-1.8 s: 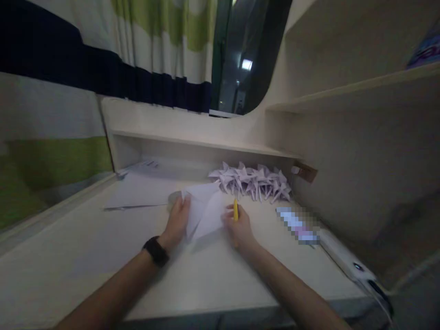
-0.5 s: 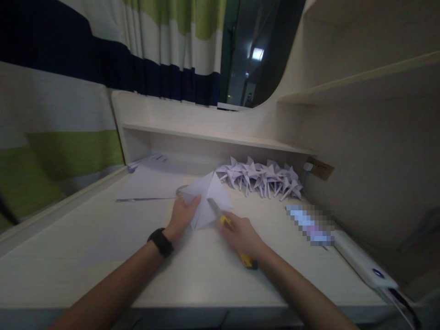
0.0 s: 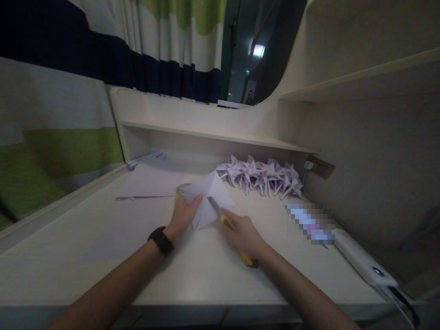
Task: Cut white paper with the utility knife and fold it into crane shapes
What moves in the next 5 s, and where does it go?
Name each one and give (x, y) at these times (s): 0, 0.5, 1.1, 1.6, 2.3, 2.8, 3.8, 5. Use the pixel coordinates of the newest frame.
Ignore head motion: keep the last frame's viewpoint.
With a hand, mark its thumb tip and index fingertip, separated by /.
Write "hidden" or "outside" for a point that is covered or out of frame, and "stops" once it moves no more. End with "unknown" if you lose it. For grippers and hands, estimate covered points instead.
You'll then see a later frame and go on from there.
yellow utility knife: (231, 229) (232, 229) (232, 235) (235, 240) (259, 231) (271, 225) stops
square white paper sheet: (209, 199) (210, 199) (214, 197) (216, 194) (216, 197) (212, 207) (211, 221) (213, 223)
left hand: (204, 195)/(201, 193) (203, 196)/(203, 200) (206, 198)/(208, 204) (208, 204)/(212, 193) (206, 196)/(207, 205) (206, 199)/(207, 197) (203, 210)/(209, 198) (131, 199)/(132, 207)
right hand: (221, 226)/(218, 211) (224, 227)/(218, 211) (218, 225)/(213, 217) (221, 215)/(214, 214) (229, 226)/(222, 207) (259, 210)/(256, 209) (266, 215)/(268, 210) (241, 213)/(240, 218)

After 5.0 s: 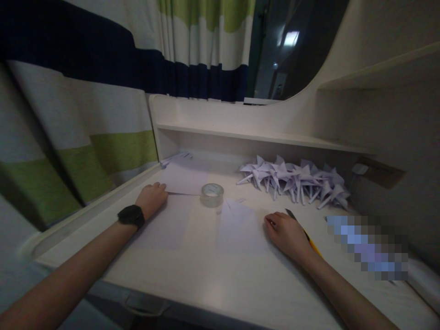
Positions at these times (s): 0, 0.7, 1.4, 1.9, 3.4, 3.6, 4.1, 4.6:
left hand: (163, 195)/(164, 202) (221, 210)/(219, 214) (240, 216)/(238, 228) (241, 220)/(239, 225) (267, 248)/(259, 252) (264, 238)/(259, 245) (249, 210)/(246, 219) (248, 215)/(248, 220)
right hand: (268, 220)/(267, 225) (247, 218)/(242, 208) (248, 220)/(243, 219) (243, 220)/(243, 219) (264, 203)/(262, 205) (264, 203)/(263, 205) (254, 209)/(254, 211) (252, 210)/(252, 214)

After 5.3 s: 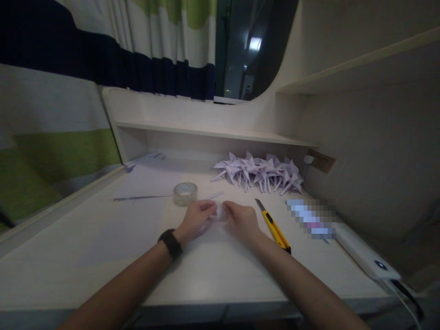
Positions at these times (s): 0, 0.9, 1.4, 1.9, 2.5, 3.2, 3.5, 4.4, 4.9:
right hand: (226, 209)/(223, 207) (226, 217)/(225, 215) (226, 218)/(226, 217) (225, 219)/(221, 215) (221, 216)/(220, 201) (220, 219)/(218, 204) (219, 221)/(218, 199) (222, 219)/(226, 209) (222, 217)/(226, 210)

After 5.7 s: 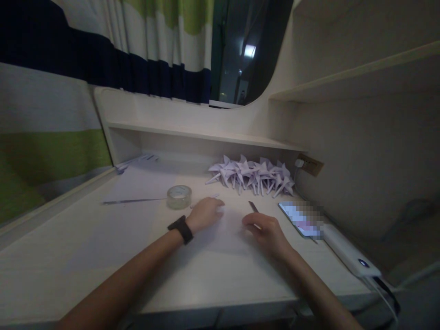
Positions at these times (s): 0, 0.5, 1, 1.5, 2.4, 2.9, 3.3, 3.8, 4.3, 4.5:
square white paper sheet: (221, 230) (222, 229) (220, 229) (216, 229) (214, 217) (215, 218) (214, 217) (213, 216) (212, 217) (212, 221)
left hand: (221, 213)/(224, 206) (230, 210)/(232, 208) (213, 208)/(216, 212) unknown
right hand: (246, 224)/(242, 227) (249, 226)/(245, 221) (240, 223)/(240, 224) (225, 216)/(223, 217) (224, 224)/(219, 225) (225, 226)/(219, 226) (227, 227)/(219, 227) (226, 226)/(219, 225) stops

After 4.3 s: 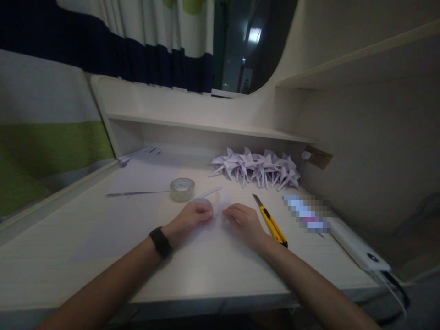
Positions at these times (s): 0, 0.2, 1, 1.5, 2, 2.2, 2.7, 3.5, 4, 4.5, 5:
square white paper sheet: (216, 210) (216, 213) (218, 211) (219, 210) (214, 223) (215, 218) (211, 217) (214, 216) (211, 217) (213, 211) (218, 208)
left hand: (217, 214)/(208, 222) (216, 212)/(210, 217) (221, 213)/(215, 219) (220, 213)/(215, 219) (201, 197)/(196, 204) (198, 196)/(193, 199) (201, 200)/(200, 199) (213, 204)/(211, 201) (198, 207)/(198, 199) (201, 202)/(207, 199) (212, 206)/(215, 206)
right hand: (230, 216)/(223, 217) (231, 215)/(224, 216) (227, 217)/(222, 217) (227, 218)/(222, 218) (231, 208)/(229, 209) (233, 206)/(233, 207) (231, 208)/(233, 211) (228, 213)/(227, 214) (226, 215)/(225, 216) (225, 225)/(222, 223) (223, 229)/(218, 223)

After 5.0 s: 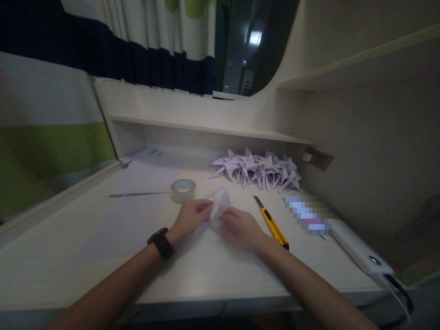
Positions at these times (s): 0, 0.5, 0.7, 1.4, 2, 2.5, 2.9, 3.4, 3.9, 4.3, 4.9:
left hand: (213, 207)/(216, 207) (215, 210)/(205, 204) (216, 211)/(203, 202) (214, 212)/(205, 203) (215, 214)/(207, 204) (216, 214)/(207, 205) (216, 213)/(208, 204) (217, 213)/(209, 204) (216, 216)/(209, 204) (215, 216)/(211, 205) (219, 218)/(215, 208)
right hand: (224, 230)/(219, 224) (222, 228)/(222, 225) (222, 228)/(220, 221) (224, 227)/(217, 222) (223, 227)/(216, 222) (224, 227)/(216, 223) (223, 226)/(217, 217) (222, 226)/(218, 214) stops

